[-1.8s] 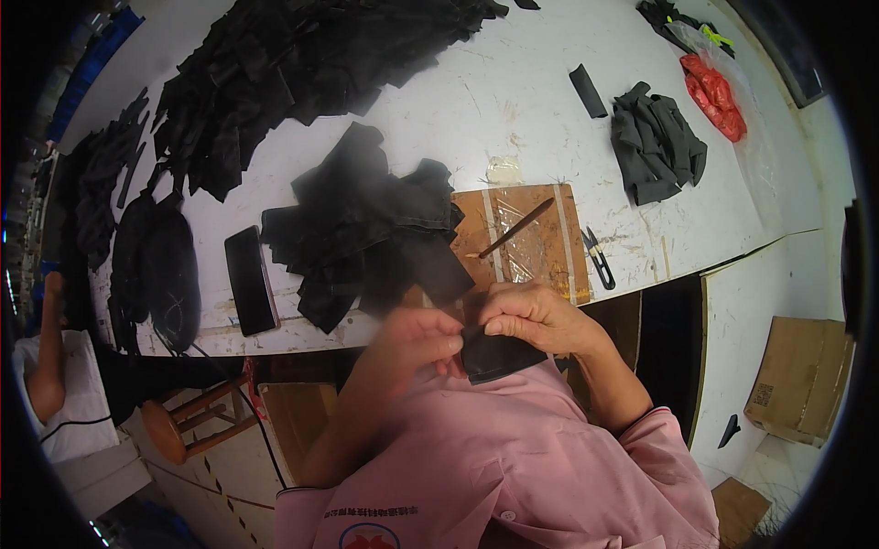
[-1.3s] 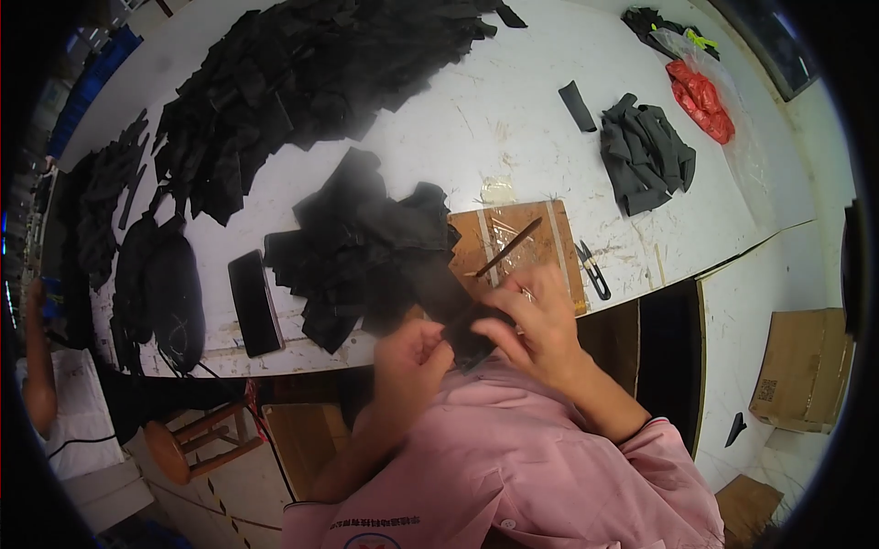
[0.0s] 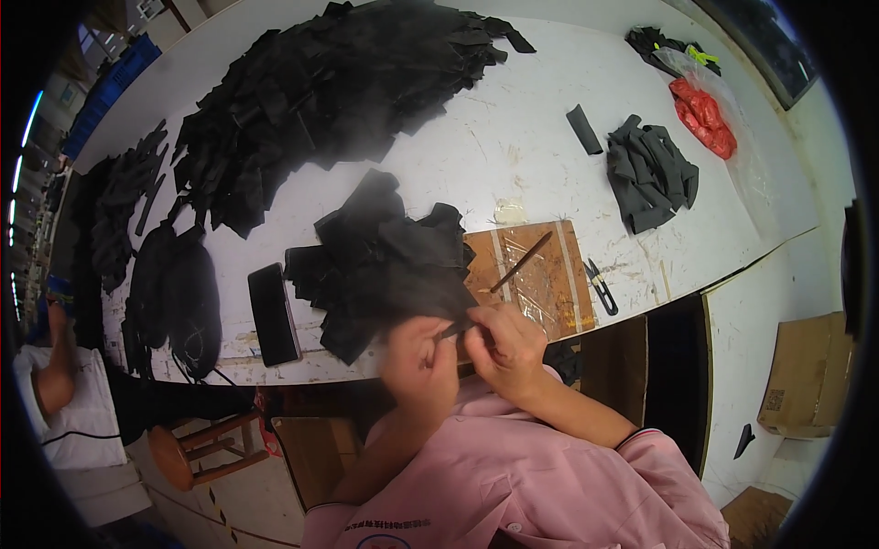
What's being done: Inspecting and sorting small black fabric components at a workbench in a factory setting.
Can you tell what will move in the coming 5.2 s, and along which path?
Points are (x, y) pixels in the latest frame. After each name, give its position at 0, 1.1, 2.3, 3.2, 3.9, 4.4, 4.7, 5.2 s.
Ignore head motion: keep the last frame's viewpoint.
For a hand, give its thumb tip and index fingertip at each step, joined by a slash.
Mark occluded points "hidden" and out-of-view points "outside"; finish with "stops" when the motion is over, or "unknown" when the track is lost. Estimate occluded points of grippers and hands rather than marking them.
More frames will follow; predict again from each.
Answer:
small black fabric piece: (455, 331) (474, 385) (517, 261) (530, 263) (499, 259) hidden hidden hidden
small black fabric piece: hidden hidden hidden hidden hidden (374, 219) (365, 221) (428, 346)
left hand: (441, 333)/(428, 322) (476, 388)/(490, 341) (497, 252)/(499, 225) (541, 270)/(544, 255) (464, 237)/(473, 229) (389, 242)/(370, 227) (363, 243)/(358, 243) (395, 315)/(396, 300)
right hand: (478, 328)/(474, 313) (495, 345)/(487, 351) (524, 249)/(515, 249) (507, 285)/(511, 275) (503, 283)/(524, 275) (541, 288)/(517, 321) (475, 334)/(474, 343) (444, 350)/(443, 342)

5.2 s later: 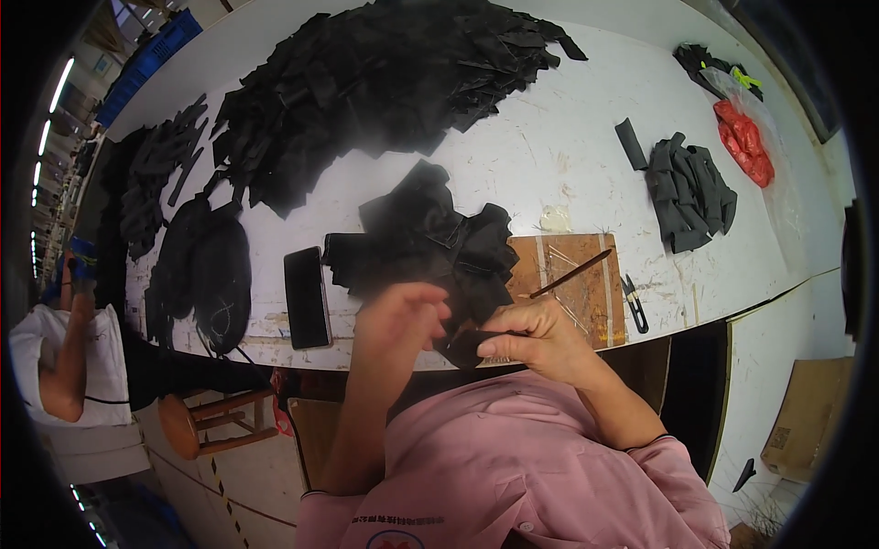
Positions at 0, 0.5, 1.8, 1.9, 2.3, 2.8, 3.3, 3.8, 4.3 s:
small black fabric piece: (467, 347) (482, 360) (476, 370) (475, 370) (473, 369) (471, 330) (460, 325) (470, 327) (502, 342)
left hand: (440, 314)/(442, 299) (472, 354)/(475, 345) (458, 355)/(465, 352) (458, 357)/(464, 352) (454, 359)/(459, 351) (434, 335)/(431, 330) (440, 333)/(434, 325) (450, 328)/(442, 314) (508, 350)/(499, 313)
right hand: (484, 353)/(482, 345) (498, 358)/(494, 352) (483, 369)/(482, 363) (482, 369)/(479, 363) (480, 369)/(477, 364) (468, 340)/(482, 306) (474, 325)/(471, 319) (481, 330)/(480, 332) (516, 325)/(513, 330)

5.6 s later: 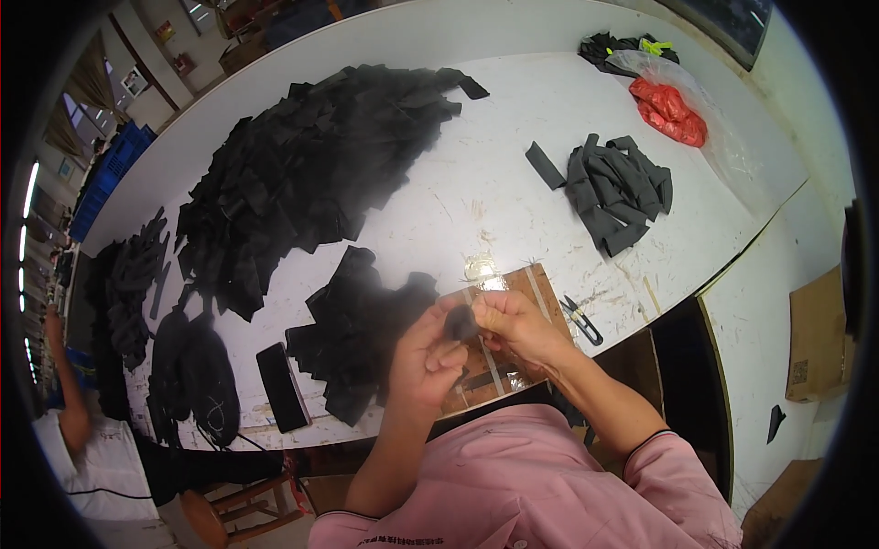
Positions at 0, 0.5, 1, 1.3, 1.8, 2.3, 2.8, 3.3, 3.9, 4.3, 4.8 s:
small black fabric piece: (460, 324) (442, 316) (476, 327) (480, 327) (481, 329) (457, 320) (454, 325) hidden hidden hidden hidden
left hand: (439, 321)/(449, 303) (446, 329)/(445, 319) (495, 331)/(489, 318) (478, 328)/(487, 312) (467, 326)/(473, 308) (453, 313)/(461, 302) (450, 319)/(453, 306) (363, 510)/(363, 487) (215, 522)/(266, 547) (210, 511)/(236, 540) outside
right hand: (472, 306)/(473, 326) (468, 351)/(486, 317) (473, 349)/(481, 340) (469, 345)/(476, 326) (465, 346)/(480, 332) (461, 345)/(481, 333) (460, 341)/(472, 319) (582, 213)/(568, 225) (559, 258)/(567, 270) stops

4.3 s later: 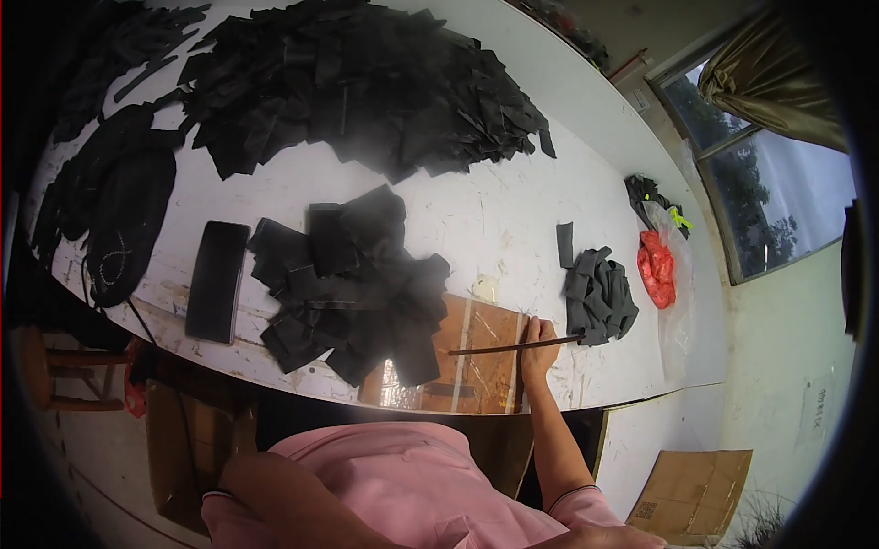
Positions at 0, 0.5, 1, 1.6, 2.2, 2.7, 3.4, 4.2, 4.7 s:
small black fabric piece: hidden hidden hidden (348, 229) (359, 238) (426, 403) (448, 430) (429, 434) (425, 410)
right hand: (537, 318)/(533, 329) (538, 319)/(533, 329) (543, 316)/(538, 327) (535, 321)/(530, 333) (535, 323)/(531, 334) (464, 409)/(468, 390) (458, 409)/(455, 408) (437, 414)/(445, 408) (420, 416)/(431, 398)

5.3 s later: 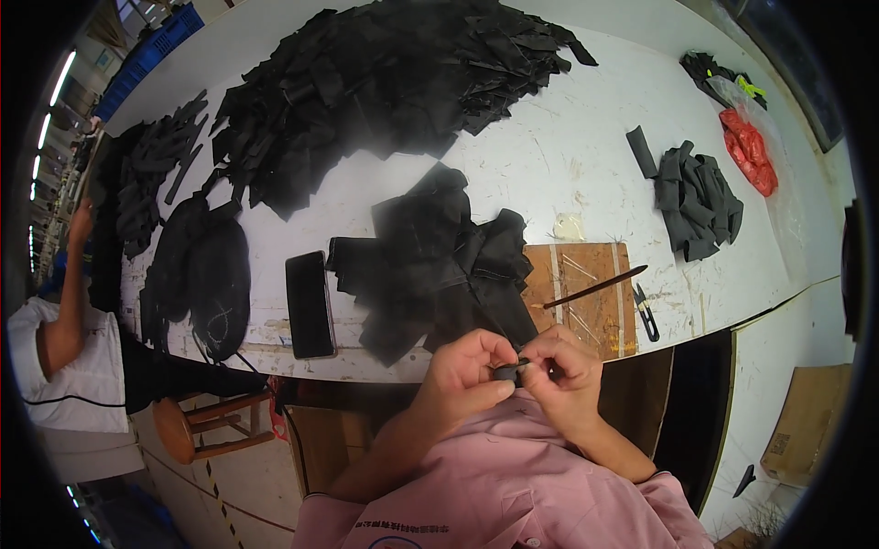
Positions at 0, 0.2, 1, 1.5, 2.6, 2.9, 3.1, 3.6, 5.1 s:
small black fabric piece: (510, 372) (509, 352) (535, 387) (555, 357) (588, 290) (579, 288) (587, 286) (585, 273) (579, 279)
left hand: (507, 385)/(511, 361) (504, 358)/(507, 337) (527, 418)/(549, 350) (545, 352)/(548, 336) (569, 278)/(584, 237) (565, 289)/(574, 257) (578, 273)/(586, 242) (578, 260)/(581, 257) (566, 256)/(581, 246)
right hand: (525, 365)/(525, 356) (526, 351)/(523, 352) (549, 374)/(545, 375) (569, 352)/(574, 352) (606, 264)/(593, 285) (584, 268)/(573, 286) (593, 266)/(584, 276) (576, 307)/(592, 290) (566, 300)/(579, 304)

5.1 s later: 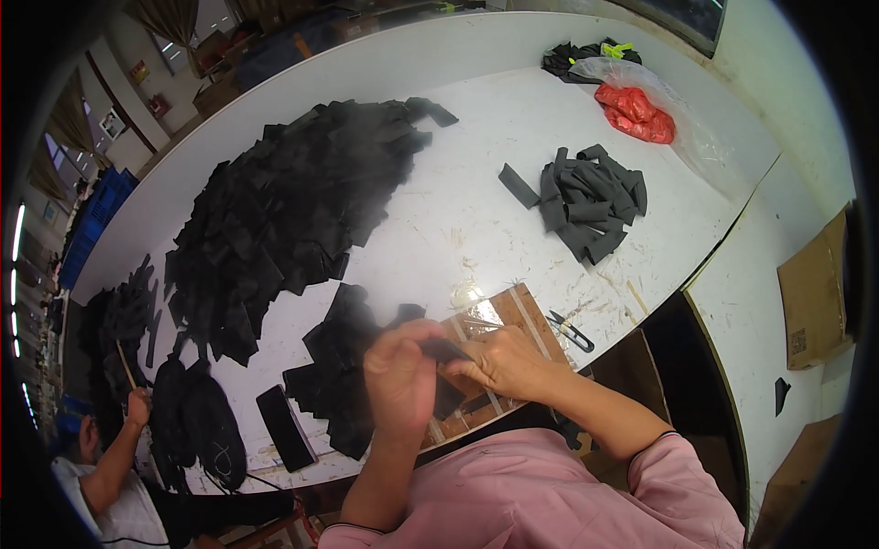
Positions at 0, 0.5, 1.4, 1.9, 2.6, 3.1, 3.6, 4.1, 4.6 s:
small black fabric piece: hidden hidden (442, 390) (429, 389) (475, 438) (478, 443) (480, 441) (476, 444) (469, 450)
left hand: (404, 348)/(418, 334) (412, 345)/(416, 342) (451, 411)/(447, 401) (438, 410)/(437, 408) (431, 432)/(446, 425) (444, 439)/(455, 435) (443, 430)/(456, 429) (445, 434)/(455, 434) (438, 445)/(446, 443)
right hand: (449, 368)/(474, 363) (445, 373)/(472, 364) (484, 387)/(482, 407) (476, 407)/(481, 409) (467, 419)/(469, 420) (470, 422)/(470, 424) (469, 423)/(469, 424) (467, 425)/(468, 431) (459, 430)/(463, 435)

